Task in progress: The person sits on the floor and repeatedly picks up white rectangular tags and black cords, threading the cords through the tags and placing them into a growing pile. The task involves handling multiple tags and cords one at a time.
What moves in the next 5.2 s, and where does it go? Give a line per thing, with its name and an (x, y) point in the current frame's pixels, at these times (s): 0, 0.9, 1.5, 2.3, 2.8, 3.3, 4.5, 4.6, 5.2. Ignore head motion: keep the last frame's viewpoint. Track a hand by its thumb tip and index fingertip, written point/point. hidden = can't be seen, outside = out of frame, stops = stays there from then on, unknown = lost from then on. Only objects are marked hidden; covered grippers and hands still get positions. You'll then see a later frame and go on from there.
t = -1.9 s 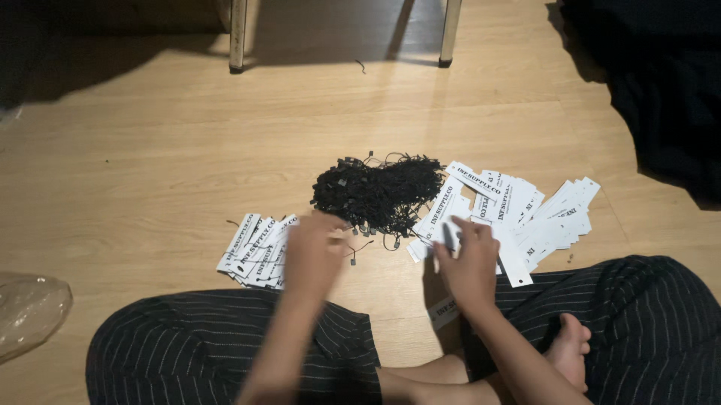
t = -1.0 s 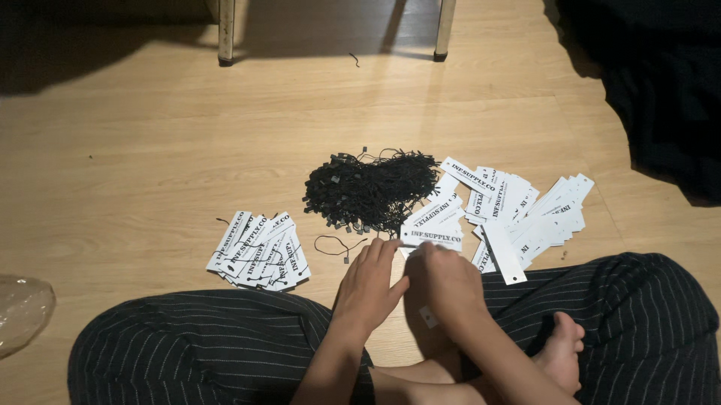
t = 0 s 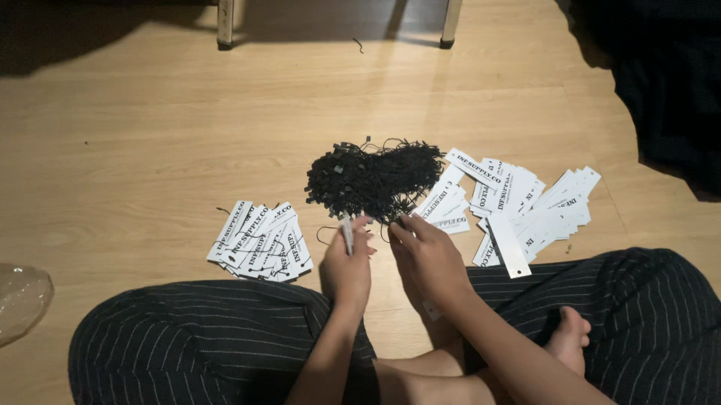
white printed tag: (347, 234) (391, 251) (393, 240) (377, 234) (357, 225) (384, 231) (386, 243) (386, 219) (374, 206)
black cord: (389, 230) (402, 238) (395, 236) hidden hidden (403, 227) (400, 237) (399, 238) (382, 237)
left hand: (359, 232)/(367, 222) (397, 264)/(389, 239) (394, 246)/(399, 246) (376, 244)/(386, 232) (357, 234)/(353, 209) (391, 230)/(394, 220) (394, 243)/(400, 239) (374, 237)/(383, 237) (356, 226)/(357, 229)
right hand: (396, 245)/(393, 227) (403, 246)/(409, 245) (398, 241)/(393, 237) (480, 199)/(483, 179) (423, 210)/(417, 207) (408, 225)/(405, 205) (408, 228)/(401, 215) (408, 232)/(399, 215) (390, 252)/(382, 230)

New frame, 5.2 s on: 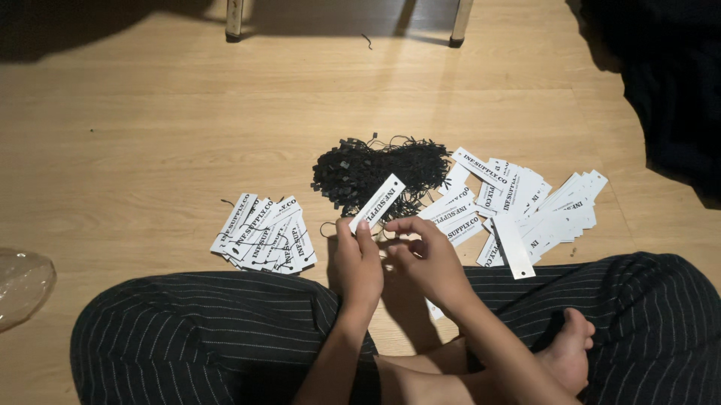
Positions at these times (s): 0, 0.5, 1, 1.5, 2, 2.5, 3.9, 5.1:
white printed tag: (377, 204) (376, 204) (409, 221) (402, 227) (407, 234) (408, 239) (380, 234) (411, 215)
black cord: (385, 234) (383, 246) (412, 236) hidden hidden hidden (384, 211) hidden
left hand: (359, 223)/(360, 226) (363, 224)/(364, 226) (404, 251)/(389, 237) (401, 236)/(412, 237) (399, 250)/(408, 232) (409, 256)/(419, 234) (373, 232)/(377, 220) (373, 202)/(388, 212)
right hand: (393, 250)/(386, 227) (387, 257)/(388, 255) (414, 236)/(411, 231) (406, 241)/(401, 244) (419, 234)/(417, 238) (423, 234)/(420, 236) (492, 199)/(485, 210) (401, 241)/(413, 249)

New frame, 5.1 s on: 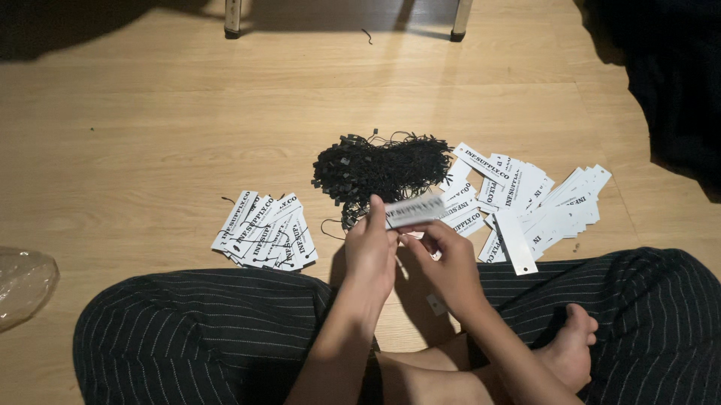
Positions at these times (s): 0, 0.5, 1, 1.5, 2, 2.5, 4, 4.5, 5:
white printed tag: (413, 210) (415, 237) (390, 200) (416, 259) (392, 215) (394, 216) (226, 210) (229, 204) (224, 224)
black cord: hidden hidden hidden (404, 233) (392, 223) (394, 227) (212, 202) (216, 207) (220, 212)
left hand: (375, 197)/(390, 208) (400, 244)/(398, 245) (382, 217)/(382, 213) (401, 263)/(405, 254) (385, 215)/(400, 216) (394, 205)/(396, 212) (254, 229)/(230, 229) (238, 205)/(231, 214) (389, 251)/(381, 220)
right hand: (403, 237)/(415, 245) (435, 229)/(421, 210) (435, 207)/(420, 189) (413, 231)/(414, 224) (395, 220)/(397, 215) (402, 220)/(407, 213) (439, 238)/(432, 228) (414, 267)/(423, 250) (425, 262)/(428, 237)

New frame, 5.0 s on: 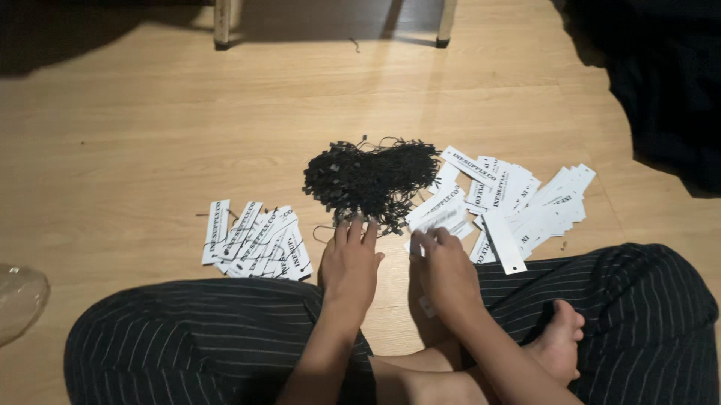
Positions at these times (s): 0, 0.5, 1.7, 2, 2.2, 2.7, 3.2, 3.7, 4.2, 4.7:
white printed tag: hidden hidden (440, 228) (440, 228) (440, 228) (436, 241) (454, 241) (430, 228) (413, 249) (366, 243)
black cord: hidden (381, 232) (402, 232) (386, 227) (400, 220) (446, 214) (485, 197) (450, 211) (412, 225) (396, 238)
left hand: (381, 255)/(373, 224) (369, 246)/(377, 242) (392, 239)/(401, 233) (377, 231)/(388, 219) (399, 225)/(403, 208) (425, 267)/(422, 234) (433, 260)/(421, 244) (425, 251)/(416, 214) (413, 241)/(408, 228) (366, 225)/(368, 221)
right hand: (416, 264)/(419, 240) (408, 265)/(409, 249) (486, 220)/(476, 217) (425, 230)/(424, 213) (401, 232)/(389, 222) (448, 217)/(449, 206) (488, 199)/(490, 194) (455, 210)/(455, 206) (419, 231)/(409, 237) (402, 242)/(393, 238)

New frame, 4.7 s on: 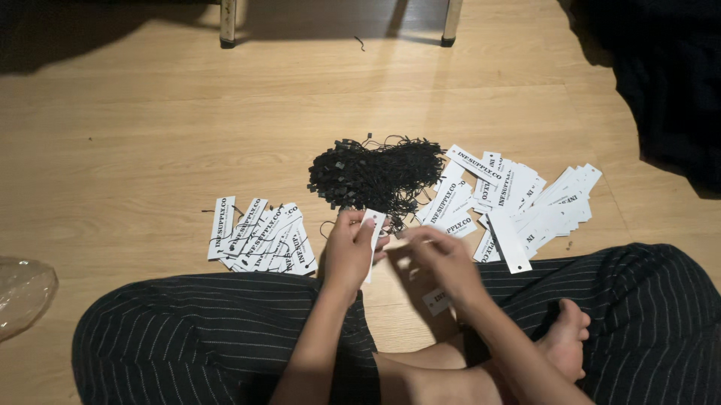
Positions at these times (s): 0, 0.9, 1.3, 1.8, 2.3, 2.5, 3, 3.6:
white printed tag: (371, 240) (404, 238) (399, 248) (410, 239) (411, 240) (403, 244) (398, 243) (389, 219)
black cord: (401, 235) (412, 234) (410, 235) (418, 224) (418, 229) (414, 232) (418, 228) (395, 237)
left hand: (370, 222)/(373, 219) (406, 239)/(415, 236) (393, 242)/(407, 238) (410, 234)/(416, 226) (407, 240)/(417, 220) (403, 240)/(413, 220) (405, 237)/(418, 221) (389, 226)/(391, 214)
right hand: (407, 239)/(397, 235) (418, 236)/(415, 240) (404, 243)/(413, 233) (422, 229)/(422, 223) (415, 231)/(418, 225) (411, 238)/(402, 243) (419, 227)/(419, 236) (400, 242)/(390, 241)

